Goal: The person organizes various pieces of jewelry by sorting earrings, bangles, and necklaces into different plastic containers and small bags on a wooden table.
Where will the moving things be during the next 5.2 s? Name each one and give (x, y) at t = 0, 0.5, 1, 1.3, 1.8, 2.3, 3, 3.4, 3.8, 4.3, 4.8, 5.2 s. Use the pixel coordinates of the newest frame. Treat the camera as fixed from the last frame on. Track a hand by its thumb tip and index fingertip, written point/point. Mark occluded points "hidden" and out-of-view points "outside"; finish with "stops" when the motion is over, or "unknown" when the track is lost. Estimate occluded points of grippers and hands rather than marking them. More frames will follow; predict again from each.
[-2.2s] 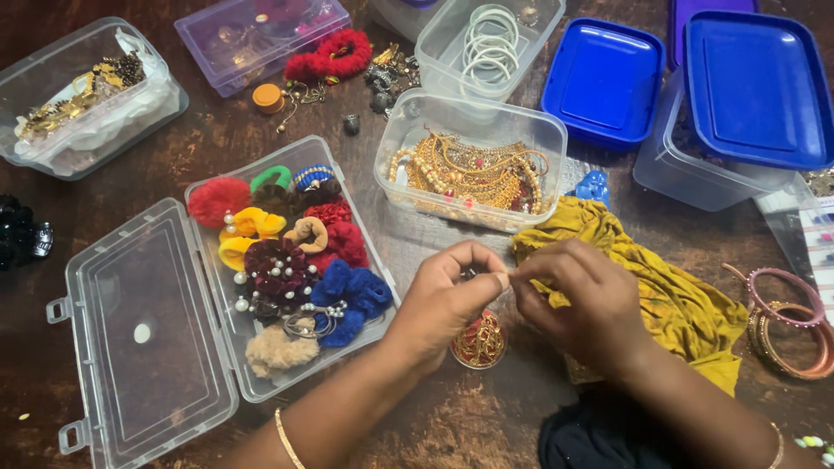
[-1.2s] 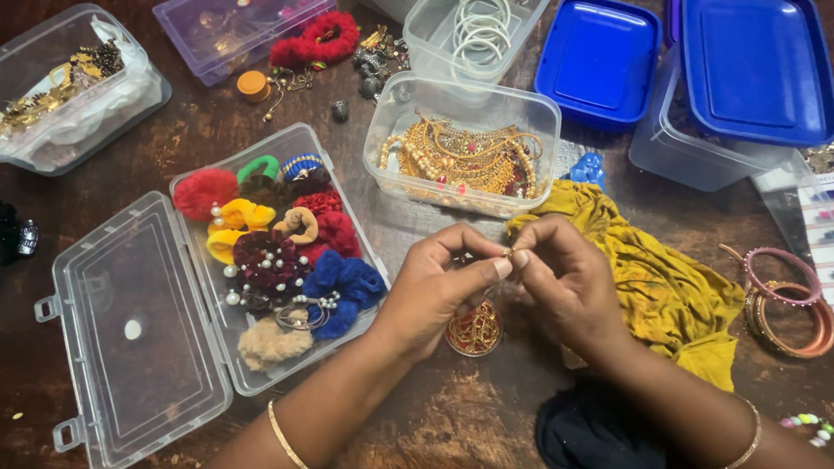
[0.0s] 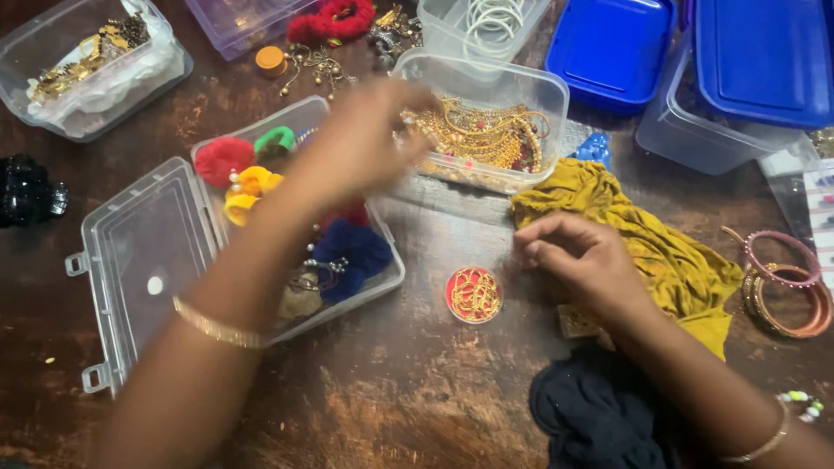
thin gold chain: (476, 294) (476, 294) (476, 294) (476, 294) (483, 302) (486, 306) (499, 297) (495, 293) (492, 302) (484, 298) (496, 295) (500, 291)
left hand: (424, 145)/(429, 112) (451, 280)/(457, 277) (454, 284)/(455, 280) (458, 277)/(458, 273) (455, 293)/(456, 287) (467, 291)/(464, 292) (478, 299)/(477, 286) (470, 297)/(475, 286) (478, 300)/(480, 296) (487, 284)/(486, 274) (498, 290)/(501, 276) (495, 292)/(501, 277)
right hand: (542, 250)/(531, 245) (521, 245)/(511, 235) (516, 254)/(506, 245) (517, 254)/(508, 244) (510, 268)/(498, 257) (507, 268)/(498, 256) (515, 263)/(503, 254) (518, 283)/(501, 258) (514, 289)/(507, 279) (529, 279)/(524, 273) (525, 293)/(519, 283) (525, 288)/(517, 281)

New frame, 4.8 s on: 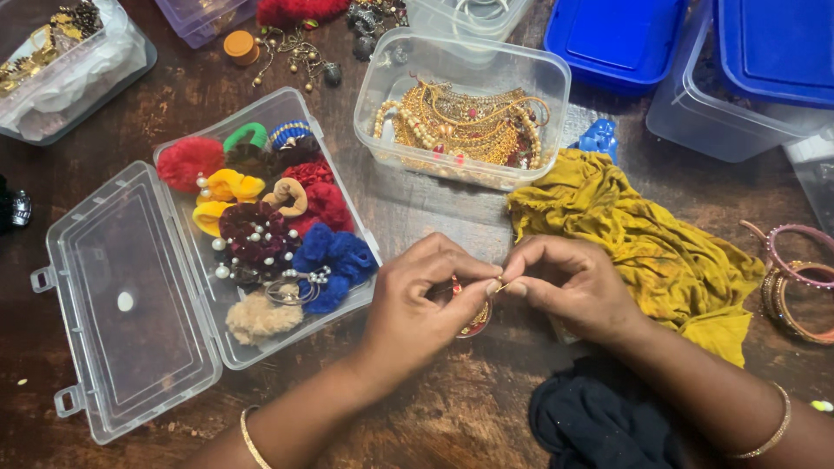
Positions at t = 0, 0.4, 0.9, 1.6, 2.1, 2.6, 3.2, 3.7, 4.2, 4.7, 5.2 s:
thin gold chain: (485, 302) (489, 300) (466, 296) (464, 303) (470, 311) (480, 318) (468, 286) (483, 284) (492, 295) (482, 305) (482, 305)
small gold earring: hidden hidden hidden hidden hidden hidden hidden hidden hidden (520, 314) (522, 297)
left hand: (489, 289)/(493, 275) (487, 293)/(492, 277) (488, 295)/(488, 285) (491, 303)/(485, 290) (487, 305)/(479, 300) (496, 310)/(485, 304) (488, 291)/(489, 278) (473, 280)/(471, 267) (490, 281)/(492, 272) (464, 310)/(479, 281) (462, 305)/(479, 284)
right hand: (519, 289)/(512, 279) (518, 284)/(510, 277) (513, 286)/(511, 284) (508, 282)/(500, 284) (506, 306)/(505, 284) (508, 310)/(522, 295) (527, 219)/(509, 209) (501, 282)/(493, 269) (514, 278)/(507, 252) (539, 309)/(534, 285) (540, 302)/(529, 284)

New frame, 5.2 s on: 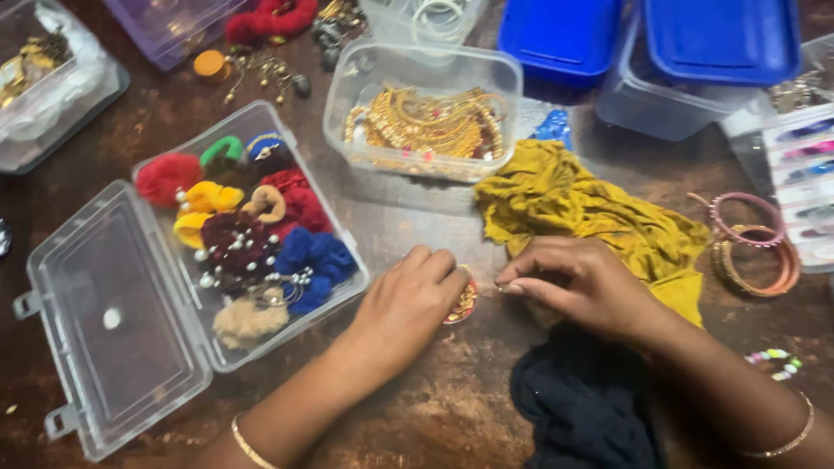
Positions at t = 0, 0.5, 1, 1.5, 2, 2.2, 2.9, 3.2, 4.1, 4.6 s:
round red-bottomed container: (459, 298) (459, 298) (459, 298) (459, 298) (516, 268) (520, 273) (577, 266) (734, 276) (763, 311) (806, 354)
thin gold chain: (461, 300) (461, 300) (461, 300) (461, 300) (461, 300) (515, 272) (569, 265) (722, 273) (753, 312) (795, 349)
clear round lid: hidden (823, 422) (823, 422) (823, 422) hidden hidden hidden (798, 382) (817, 307) outside
small gold earring: (500, 288) outside outside hidden hidden hidden hidden hidden hidden hidden
left hand: (446, 301)/(460, 279) (478, 304)/(501, 272) (504, 301)/(517, 275) (520, 281)/(550, 231) (518, 294)/(520, 282) (523, 304)/(527, 284) (610, 303)/(599, 242) (771, 322)/(762, 243) (778, 348)/(804, 267) outside
right hand: (517, 291)/(506, 275) outside outside (833, 316)/(832, 282) (585, 320)/(551, 283) (604, 329)/(568, 289) (754, 417)/(750, 362) (781, 417)/(781, 355) (789, 351)/(807, 277) (827, 355)/(800, 307)

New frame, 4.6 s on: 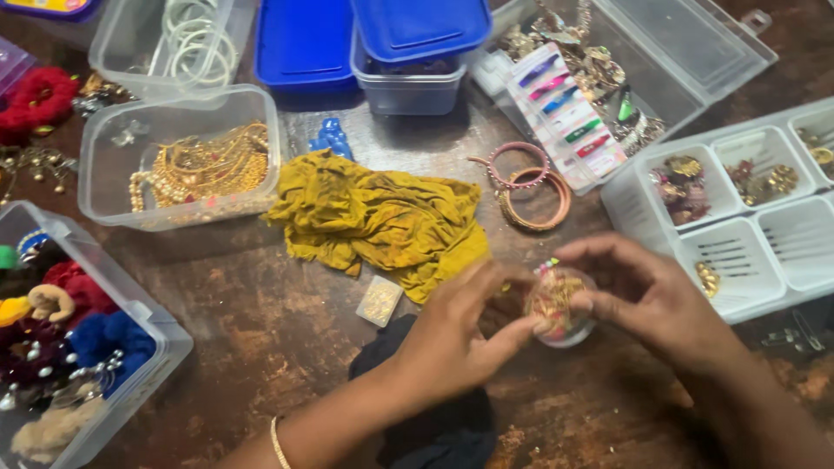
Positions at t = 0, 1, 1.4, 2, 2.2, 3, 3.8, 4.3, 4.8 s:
round red-bottomed container: (560, 307) (630, 350) (657, 314) stops
thin gold chain: (558, 304) (627, 349) (655, 312) (647, 307) (647, 307) (647, 307) hidden hidden hidden
clear round lid: (560, 305) (632, 349) (661, 313) (646, 306) (646, 306) (646, 306) hidden hidden hidden
small square box of gold jewelry: (379, 301) (551, 341) (642, 359) (631, 356) (631, 356) (631, 356) hidden hidden hidden
yellow cloth: (380, 221) (380, 221) (380, 221) (380, 221) (380, 221) (197, 439) outside outside (159, 467)
black cloth: (430, 410) (430, 410) (430, 410) (430, 410) (430, 410) (430, 410) (430, 410) (430, 410) (372, 374)
blue hair claw clip: (330, 138) (330, 138) (330, 138) (330, 138) (330, 138) (330, 138) (314, 245) (277, 282) (277, 282)
left hand: (551, 335)/(533, 279) (532, 371)/(528, 317) (601, 366)/(628, 344) (503, 416)/(519, 387) (279, 404)/(283, 372) (193, 429)/(196, 406) (181, 448)/(188, 428) outside outside
right hand: (577, 303)/(562, 260) (638, 387)/(652, 343) (669, 355)/(682, 326) (678, 351)/(684, 330) (574, 378)/(565, 348) (242, 411)/(198, 380) (293, 272)/(282, 233) (407, 363)/(394, 302) (433, 396)/(387, 362)

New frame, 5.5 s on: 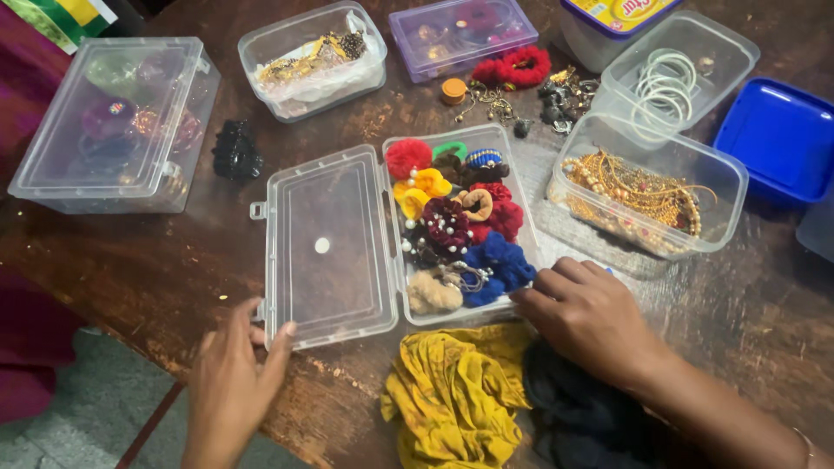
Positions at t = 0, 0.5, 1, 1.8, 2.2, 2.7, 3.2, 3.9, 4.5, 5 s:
clear hinged box of scrunchies: (459, 224) (411, 204) (396, 202) (389, 189) (387, 191) (389, 200) stops
purple hinged box: (463, 34) (463, 34) (463, 34) (470, 31) outside outside (810, 371) (749, 342) (768, 346) (774, 348)
clear tub of gold necklaces: (645, 189) (645, 189) (645, 189) (645, 189) (645, 189) (645, 189) (706, 185) outside stops
dark red fluffy scrunchie: (480, 18) (480, 18) (480, 18) (485, 10) (564, 82) (695, 200) outside outside outside outside
pink pearl scrunchie: hidden hidden hidden hidden hidden hidden outside (811, 407) (826, 413) outside
pink bangle: hidden hidden hidden hidden hidden hidden (793, 344) hidden hidden (780, 332)
bunch of gold bangles: hidden hidden hidden hidden hidden hidden (772, 376) (750, 365) (733, 356) (740, 358)
left hand: (287, 329)/(250, 303) (305, 221)/(283, 193) (469, 236)/(463, 214) (467, 227)/(466, 213) (472, 225)/(471, 213) (597, 285)/(621, 268) (623, 230)/(627, 220) (687, 349)/(676, 330) (698, 395)/(702, 391) (712, 382)/(722, 382)
right hand: (531, 312)/(524, 300) (445, 315)/(446, 302) (484, 280)/(472, 267) (461, 81)/(454, 56) outside outside (792, 448)/(786, 411) outside outside outside

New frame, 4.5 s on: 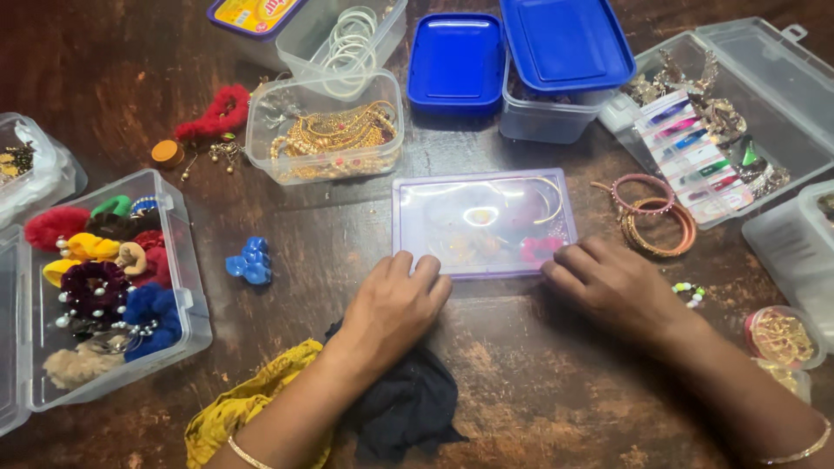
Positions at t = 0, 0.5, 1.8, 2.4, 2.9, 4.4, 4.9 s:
purple hinged box: (485, 224) (480, 227) (481, 239) (475, 245) (448, 212) (451, 152) (399, 175)
dark red fluffy scrunchie: (524, 208) (502, 202) (503, 215) (502, 220) (482, 217) (491, 271) (491, 271)
pink pearl scrunchie: (541, 248) (540, 242) (536, 266) (538, 273) (515, 233) (491, 195) (491, 195)
pink bangle: hidden (445, 215) (444, 227) (439, 233) (412, 217) (428, 278) (428, 278)
bunch of gold bangles: (472, 245) (465, 245) (451, 261) (450, 270) (415, 235) (424, 238) (424, 238)
left hand: (430, 294)/(429, 289) (415, 281)/(412, 277) (387, 143)/(371, 136) (390, 213)/(376, 208) (351, 149)/(361, 161) (320, 158)/(344, 134) (261, 137)/(275, 130)
right hand: (571, 283)/(552, 264) (579, 282)/(550, 262) (558, 252)/(559, 224) (563, 254)/(563, 222) (532, 218)/(541, 176) (543, 165)/(562, 130) (504, 191)/(504, 147)

